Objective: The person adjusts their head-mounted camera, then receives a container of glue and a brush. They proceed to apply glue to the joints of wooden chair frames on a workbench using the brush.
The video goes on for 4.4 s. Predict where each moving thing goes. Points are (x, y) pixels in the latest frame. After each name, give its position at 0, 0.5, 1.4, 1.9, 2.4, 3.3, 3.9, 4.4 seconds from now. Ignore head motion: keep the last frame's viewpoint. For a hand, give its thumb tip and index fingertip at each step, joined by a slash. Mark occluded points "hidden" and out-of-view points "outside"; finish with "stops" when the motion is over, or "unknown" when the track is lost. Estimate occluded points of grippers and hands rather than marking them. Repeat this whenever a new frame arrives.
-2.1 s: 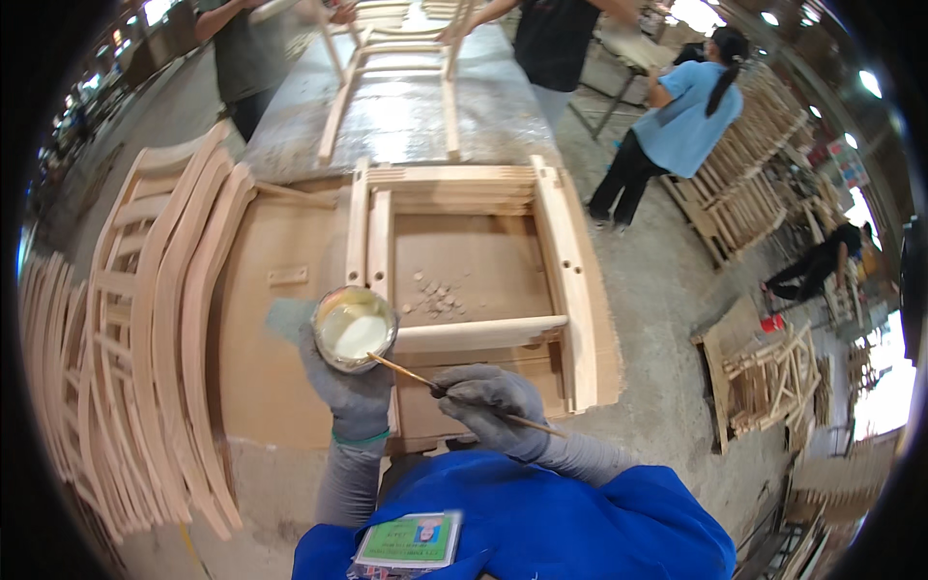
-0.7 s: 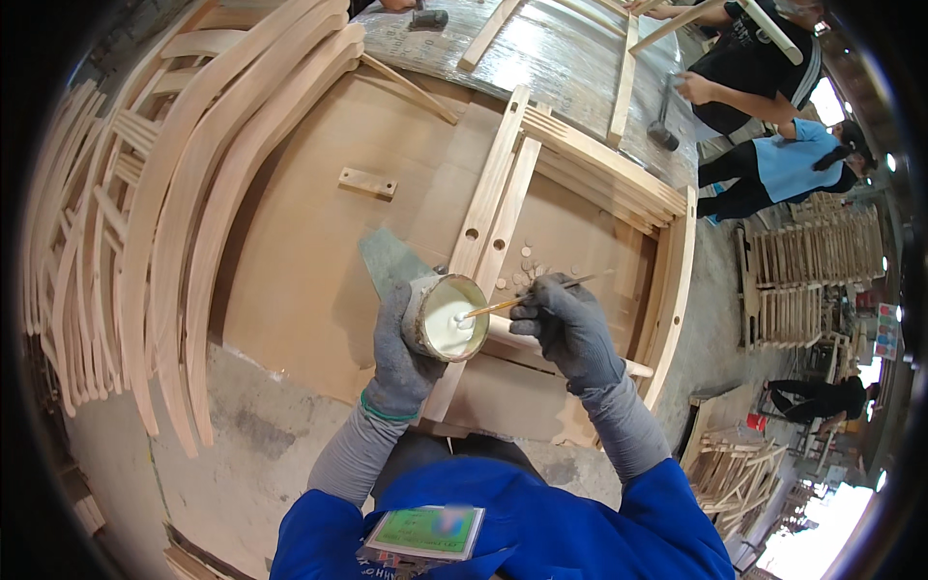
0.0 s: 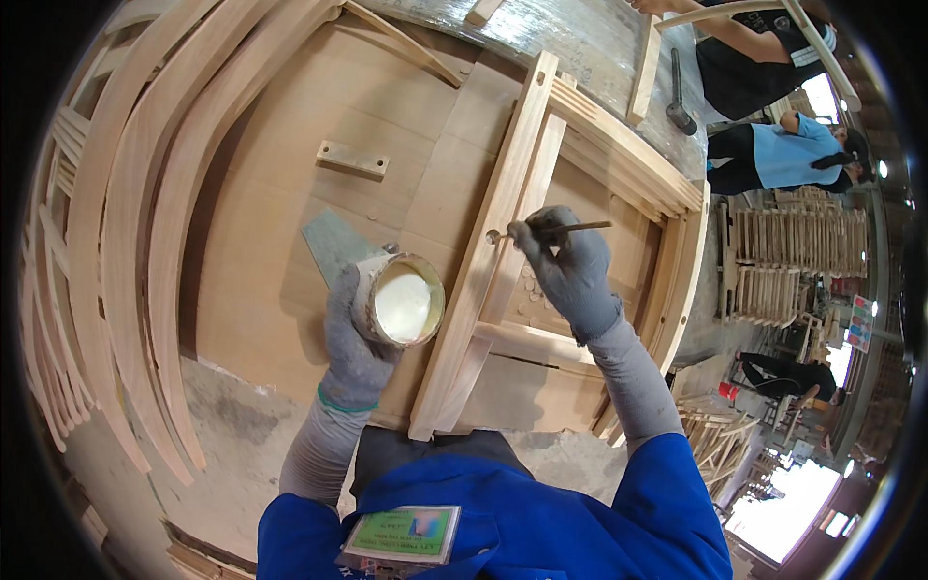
round white glue cup with grey-green flap: (399, 300) (412, 289) (620, 336) (629, 330) (633, 329) (668, 327) (653, 293) (635, 292)
thin wooden glue brush: (551, 231) (559, 233) (672, 339) (719, 328) (712, 331) (715, 335) (751, 217) (735, 199)
left hand: (344, 270)/(389, 250) (354, 259)/(399, 235) (601, 304)/(620, 295) (619, 301)/(631, 297) (627, 304)/(632, 291) (663, 306)/(669, 294) (643, 263)/(658, 258) (621, 261)/(635, 254)
right hand: (515, 231)/(526, 226) (526, 244)/(531, 229) (688, 336)/(680, 331) (709, 323)/(708, 321) (701, 325)/(702, 326) (722, 333)/(716, 331) (748, 210)/(744, 213) (729, 195)/(726, 199)

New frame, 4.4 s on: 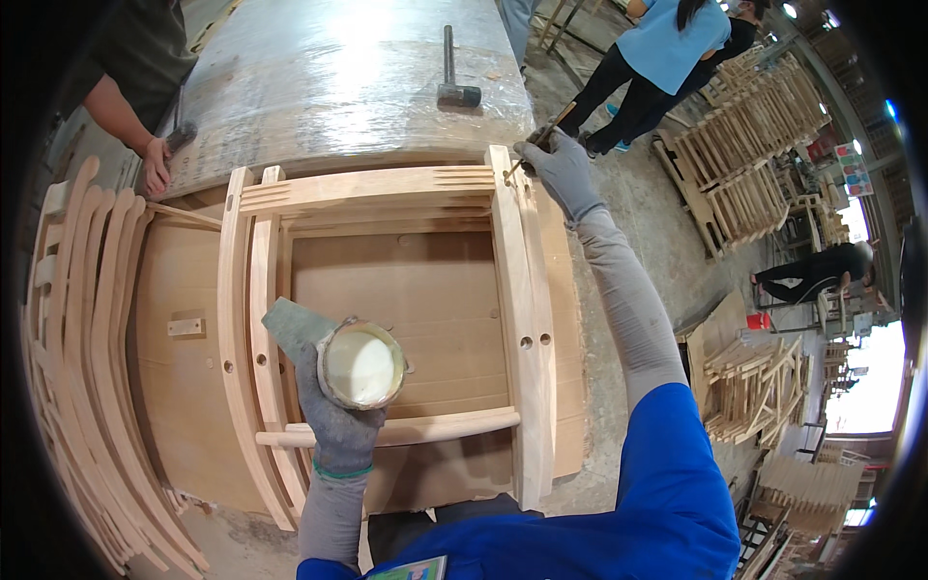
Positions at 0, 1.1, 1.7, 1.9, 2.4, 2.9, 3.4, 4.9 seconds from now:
round white glue cup with grey-green flap: (361, 365) (314, 368) (247, 397) (221, 393) (182, 390) (179, 391) (173, 403) outside
thin wooden glue brush: (541, 139) (506, 248) (297, 367) (252, 362) (251, 140) (236, 146) (235, 148) outside
left hand: (301, 349)/(346, 322) (262, 354)/(298, 321) (200, 381)/(229, 354) (182, 380)/(206, 356) (154, 379)/(172, 358) (153, 386)/(168, 362) (147, 398)/(162, 376) unknown
right hand: (523, 142)/(531, 148) (483, 267)/(486, 253) (298, 350)/(298, 350) (250, 340)/(251, 343) (231, 144)/(251, 145) (220, 158)/(239, 153) (222, 166)/(237, 162) outside

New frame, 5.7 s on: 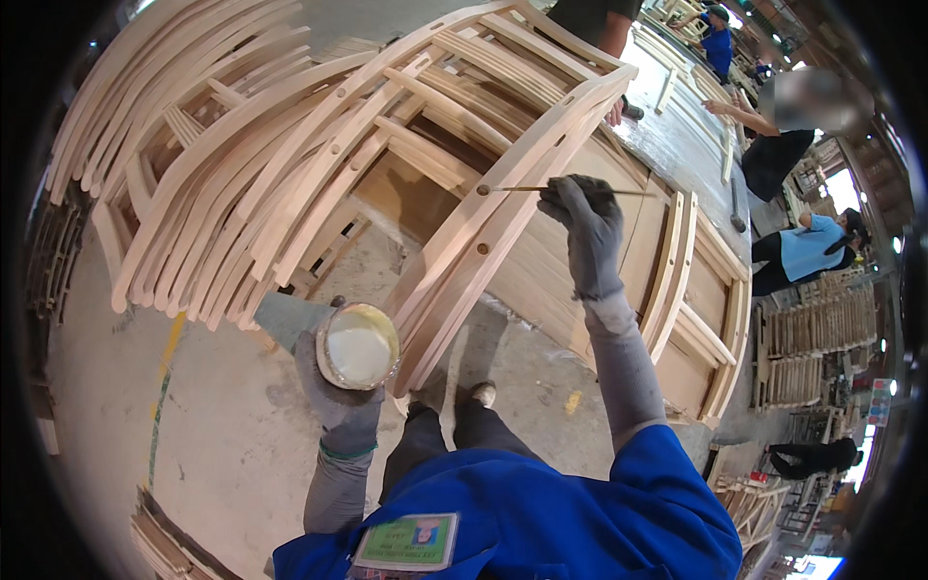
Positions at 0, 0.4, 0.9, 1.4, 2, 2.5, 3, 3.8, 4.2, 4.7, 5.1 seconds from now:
round white glue cup with grey-green flap: (357, 347) (315, 346) (310, 340) (311, 291) (308, 187) (261, 152) (238, 129) (229, 162) (225, 147) (223, 140) (217, 119)
thin wooden glue brush: (570, 190) (533, 170) (515, 163) (501, 165) (483, 166) (269, 191) (269, 148) (351, 71) (350, 65) (347, 62) (244, 98)
left hand: (350, 358)/(324, 319) (264, 337)/(296, 310) (264, 332)/(289, 306) (291, 294)/(282, 267) (271, 167)/(308, 158) (231, 145)/(259, 126) (242, 140)/(238, 110) (209, 153)/(230, 142) (229, 148)/(223, 131) (223, 147)/(216, 128) (204, 118)/(216, 102)
right hand: (572, 187)/(567, 183) (511, 166)/(521, 172) (489, 168)/(506, 171) (481, 165)/(499, 173) (460, 168)/(465, 162) (262, 208)/(259, 178) (261, 154)/(276, 143) (340, 71)/(357, 70) (338, 67)/(354, 66) (342, 65)/(350, 62) (227, 117)/(233, 101)

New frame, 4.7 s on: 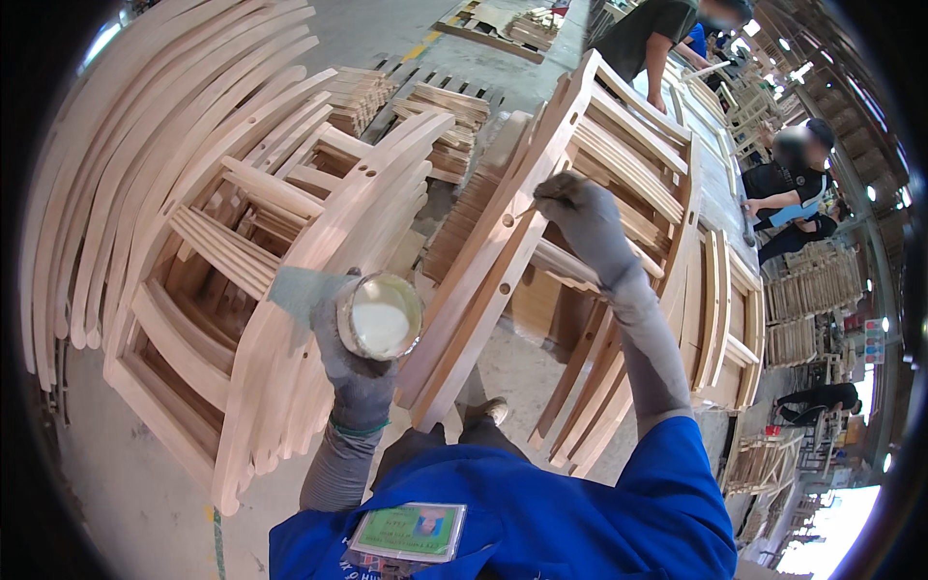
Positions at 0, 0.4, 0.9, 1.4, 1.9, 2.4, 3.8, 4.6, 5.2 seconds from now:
round white glue cup with grey-green flap: (380, 316) (414, 318) (484, 282) (478, 236) (456, 231) (458, 232) (559, 262) (541, 255) (533, 254)
thin wooden glue brush: (542, 197) (555, 337) (567, 259) (638, 109) (609, 108) (613, 103) (634, 254) (714, 193) (702, 190)
left hand: (391, 331)/(347, 290) (388, 321)/(377, 274) (427, 264)/(469, 246) (434, 208)/(469, 201) (411, 206)/(447, 199) (416, 205)/(450, 200) (522, 234)/(544, 230) (501, 223)/(534, 223) (491, 222)/(525, 220)
right hand: (542, 204)/(542, 194) (509, 354)/(519, 334) (585, 248)/(565, 253) (635, 96)/(633, 107) (594, 101)/(599, 111) (598, 99)/(600, 106) (648, 243)/(632, 244) (704, 190)/(710, 196) (692, 196)/(698, 196)

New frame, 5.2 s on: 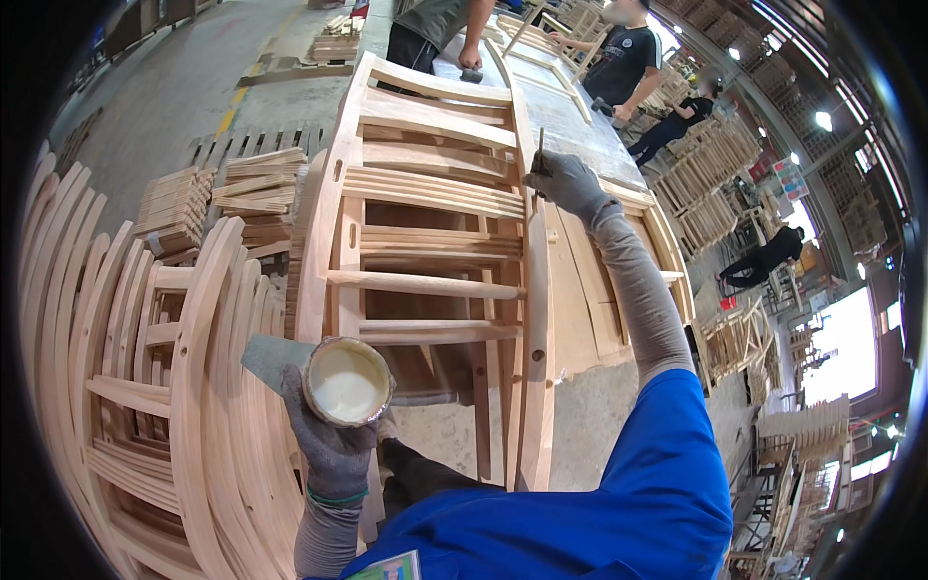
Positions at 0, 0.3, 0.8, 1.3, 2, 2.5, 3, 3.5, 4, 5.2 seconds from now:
round white glue cup with grey-green flap: (348, 381) (340, 395) (378, 466) (584, 444) (675, 362) (662, 301) (672, 270) (680, 249) (667, 246) (610, 269)
thin wooden glue brush: (539, 164) (536, 181) (589, 222) (681, 422) (722, 370) (726, 329) (717, 276) (721, 270) (699, 256) (643, 229)
left hand: (286, 378)/(324, 345) (279, 393)/(314, 358) (316, 469)/(354, 431) (545, 440)/(578, 411) (668, 353)/(675, 344) (655, 285)/(660, 281) (667, 250)/(659, 249) (676, 238)/(664, 228) (663, 240)/(651, 232) (603, 268)/(594, 257)
right hand: (528, 178)/(538, 173) (531, 187)/(533, 181) (574, 231)/(564, 227) (659, 439)/(670, 427) (724, 382)/(725, 381) (727, 329)/(725, 326) (705, 275)/(712, 268) (722, 277)/(724, 269) (702, 257)/(700, 253) (635, 233)/(635, 234)

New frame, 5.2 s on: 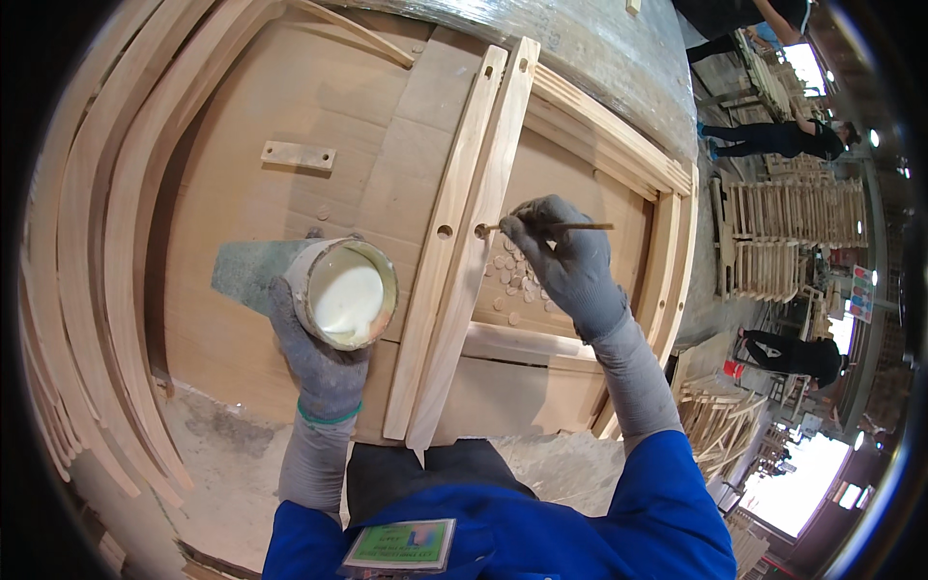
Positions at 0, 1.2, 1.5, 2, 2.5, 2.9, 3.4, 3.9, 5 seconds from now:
round white glue cup with grey-green flap: (342, 293) (630, 312) (606, 300) (589, 297) (599, 303) (605, 300) (607, 301) (594, 303) (602, 309)
thin wooden glue brush: (548, 226) (685, 395) (717, 342) (713, 315) (714, 314) (701, 356) (663, 327) (726, 256) (733, 191)
left hand: (276, 290)/(317, 246) (613, 293)/(619, 261) (590, 272)/(604, 259) (573, 269)/(587, 258) (585, 275)/(601, 266) (589, 271)/(604, 263) (591, 274)/(607, 267) (570, 273)/(589, 268) (583, 282)/(600, 277)
right hand: (503, 225)/(519, 227) (671, 398)/(685, 387) (729, 342)/(723, 341) (704, 306)/(699, 309) (702, 308)/(699, 308) (687, 353)/(693, 343) (678, 327)/(673, 321) (740, 242)/(728, 244) (725, 183)/(720, 187)

